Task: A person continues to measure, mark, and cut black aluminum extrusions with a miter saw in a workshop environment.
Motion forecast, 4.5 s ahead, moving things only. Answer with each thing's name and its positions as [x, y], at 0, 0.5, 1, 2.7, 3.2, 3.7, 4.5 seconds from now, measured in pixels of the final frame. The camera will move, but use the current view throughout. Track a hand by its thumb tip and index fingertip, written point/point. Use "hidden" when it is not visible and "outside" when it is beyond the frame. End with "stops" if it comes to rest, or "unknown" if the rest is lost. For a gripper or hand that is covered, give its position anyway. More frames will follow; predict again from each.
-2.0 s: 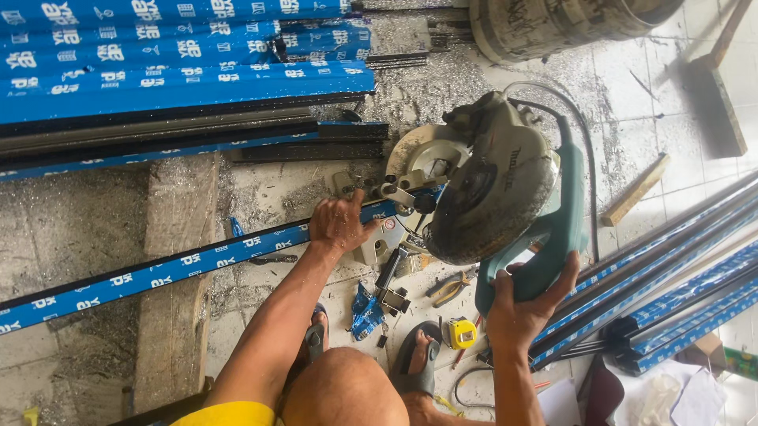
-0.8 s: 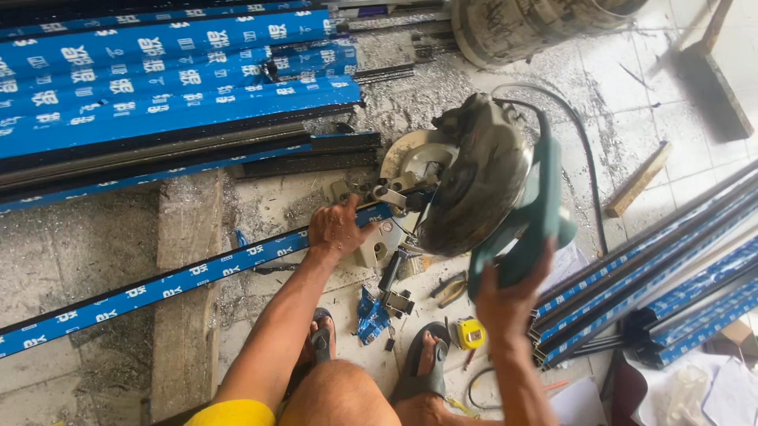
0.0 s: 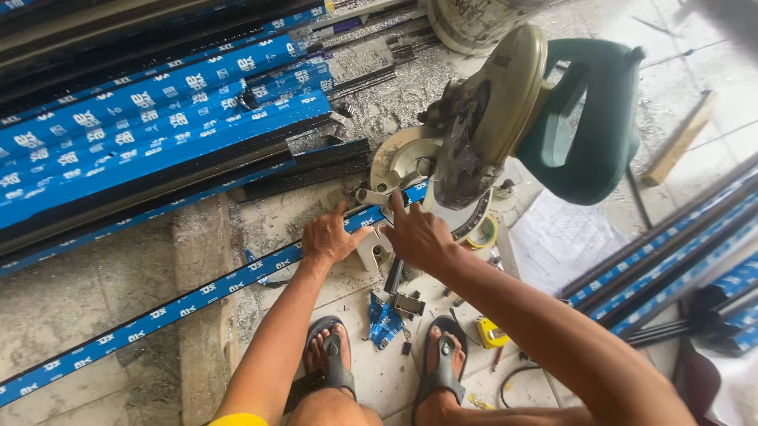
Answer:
long black aluminum extrusion with blue tape: [225, 285] [275, 272] [286, 297] [447, 212] [431, 219] [440, 209] [383, 242]
dark red pencil: [497, 355] [497, 355] [497, 355] [497, 355] [497, 355] [497, 355] [502, 336]
left hand: [367, 234]/[343, 214] [370, 239]/[340, 219] [366, 261]/[342, 267] unknown
right hand: [382, 237]/[394, 202] [376, 270]/[374, 273] [371, 271]/[368, 249] [485, 197]/[478, 189] [436, 236]/[430, 206] [522, 177]/[522, 183] [513, 327]/[520, 324]

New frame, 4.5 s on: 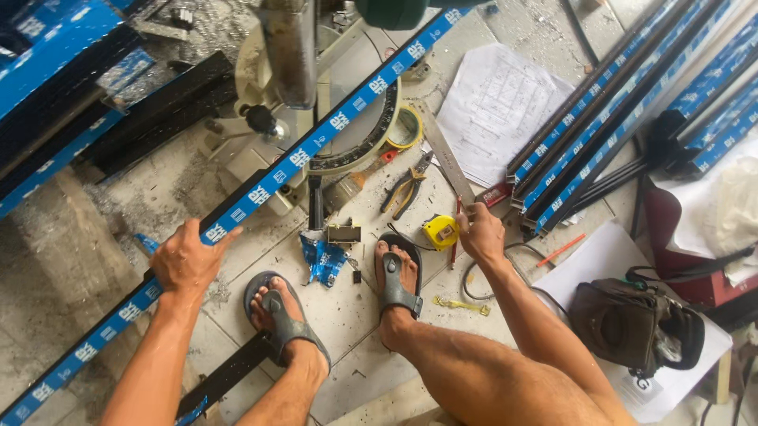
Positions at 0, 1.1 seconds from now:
long black aluminum extrusion with blue tape: [278, 175] [254, 192]
dark red pencil: [456, 232] [440, 194]
left hand: [239, 237]/[198, 240] [315, 291]/[308, 282]
right hand: [459, 221]/[466, 216] [455, 212]/[452, 201]

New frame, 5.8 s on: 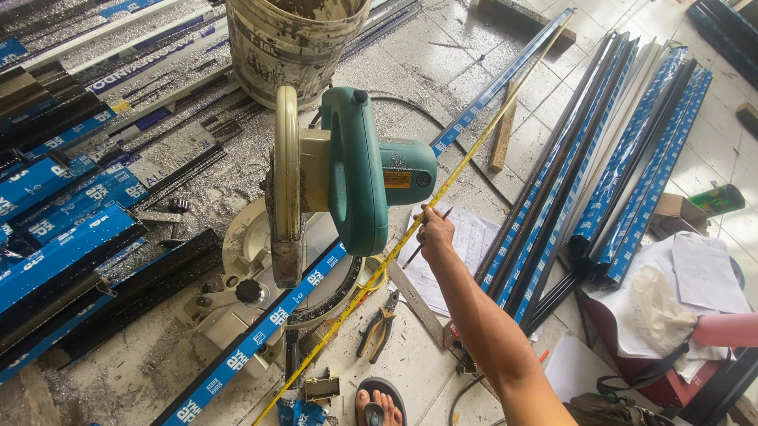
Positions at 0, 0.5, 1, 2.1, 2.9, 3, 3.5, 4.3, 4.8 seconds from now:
dark red pencil: [429, 237] [426, 236] hidden [285, 351] [303, 337] [288, 336] [282, 334] stops
right hand: [430, 214]/[425, 212] [424, 212]/[418, 211] [360, 269]/[359, 264] [260, 360]/[266, 315] [256, 358]/[243, 339] [254, 361]/[249, 363] stops

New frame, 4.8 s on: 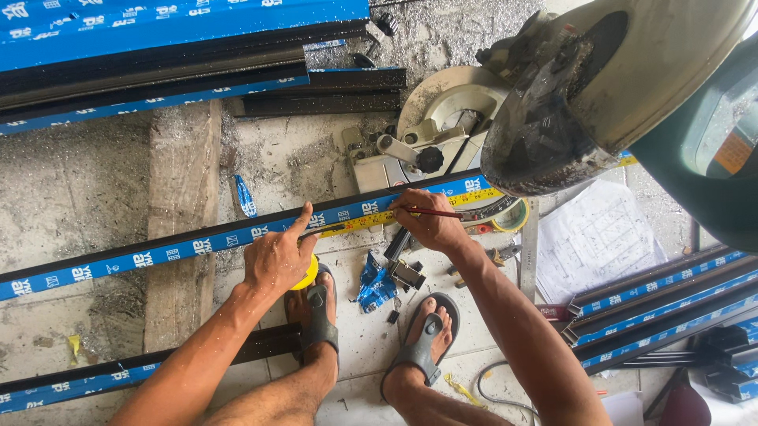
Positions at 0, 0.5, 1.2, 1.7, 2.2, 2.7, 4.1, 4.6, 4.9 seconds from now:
long black aluminum extrusion with blue tape: [346, 211] [346, 211] [346, 211] [346, 211] [346, 211] [346, 211] [344, 212] [321, 215] [328, 212]
yellow tape measure: [303, 272] [303, 272] [303, 272] [302, 271] [310, 325] [370, 316] [498, 316] stops
dark red pencil: [429, 212] [428, 210] [427, 210] [466, 239] [578, 279] [529, 303] [503, 327] [510, 297] [509, 295]
left hand: [314, 242]/[308, 212] [315, 242]/[310, 212] [314, 242]/[310, 212] [313, 241]/[309, 211] [351, 301]/[350, 314] [411, 295]/[396, 309] [343, 201]/[318, 227] [300, 228]/[283, 217] [318, 243]/[286, 219]
right hand: [396, 221]/[390, 218] [395, 220]/[389, 217] [395, 220]/[389, 216] [432, 207]/[424, 198] [548, 239]/[547, 231] [507, 270]/[496, 261] [513, 316]/[522, 299] [526, 312]/[545, 299] [528, 305]/[561, 289]

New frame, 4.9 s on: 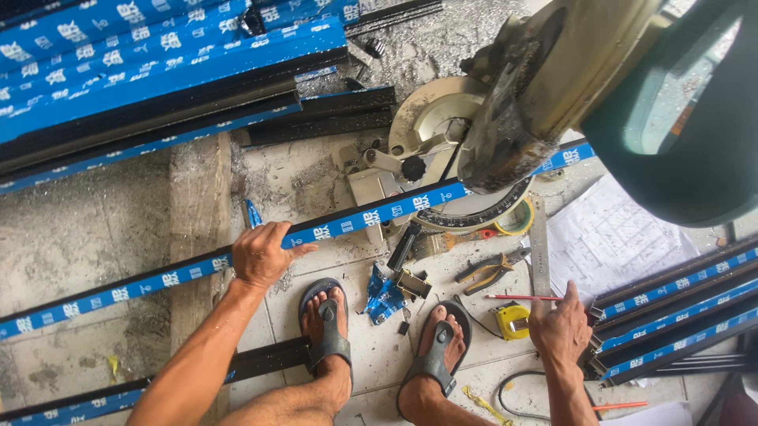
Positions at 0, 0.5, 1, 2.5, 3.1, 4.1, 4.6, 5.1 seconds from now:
long black aluminum extrusion with blue tape: [332, 226] [359, 199] [372, 188] [383, 186] [380, 193] [382, 192] [378, 191] [377, 179]
miter saw with teal handle: [586, 89] [586, 89] [586, 89] [569, 117] [529, 140] [528, 141] [527, 144] [570, 113]
left hand: [317, 255]/[288, 234] [387, 207]/[350, 177] [389, 202]/[349, 173] [380, 202]/[356, 165] [373, 202]/[356, 172] [378, 197]/[355, 171] [380, 198]/[353, 175] [381, 199]/[350, 170]
right hand: [538, 306]/[573, 286] [538, 296]/[571, 276] [588, 285]/[604, 254] [569, 206]/[725, 85] [492, 250]/[581, 201] [486, 252]/[563, 215] [488, 255]/[569, 218] [564, 200]/[740, 114]

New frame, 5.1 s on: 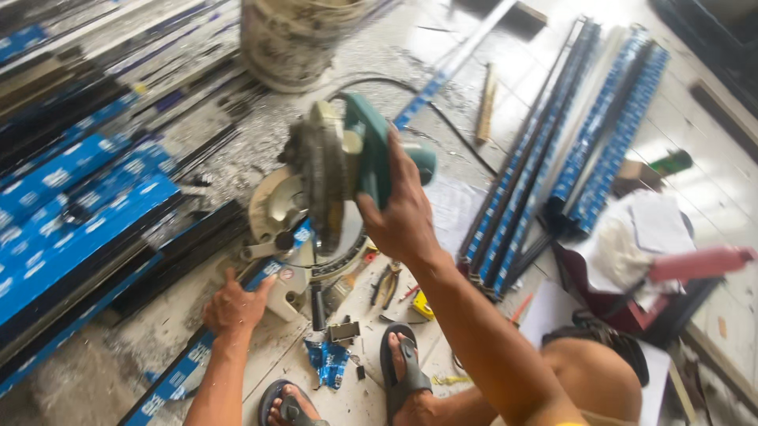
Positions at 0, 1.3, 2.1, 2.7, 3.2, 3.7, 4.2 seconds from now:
long black aluminum extrusion with blue tape: [261, 276] [257, 278] [258, 278] [263, 272] [250, 279] [245, 286] [246, 283]
miter saw with teal handle: [349, 160] [351, 132] [351, 132] [344, 134] [340, 181] [336, 191] [333, 193]
right hand: [362, 203]/[392, 133] [271, 256]/[295, 239] [273, 261]/[290, 246] [363, 138]/[378, 60] [354, 238]/[375, 181] [352, 258]/[369, 211] [348, 262]/[364, 217]

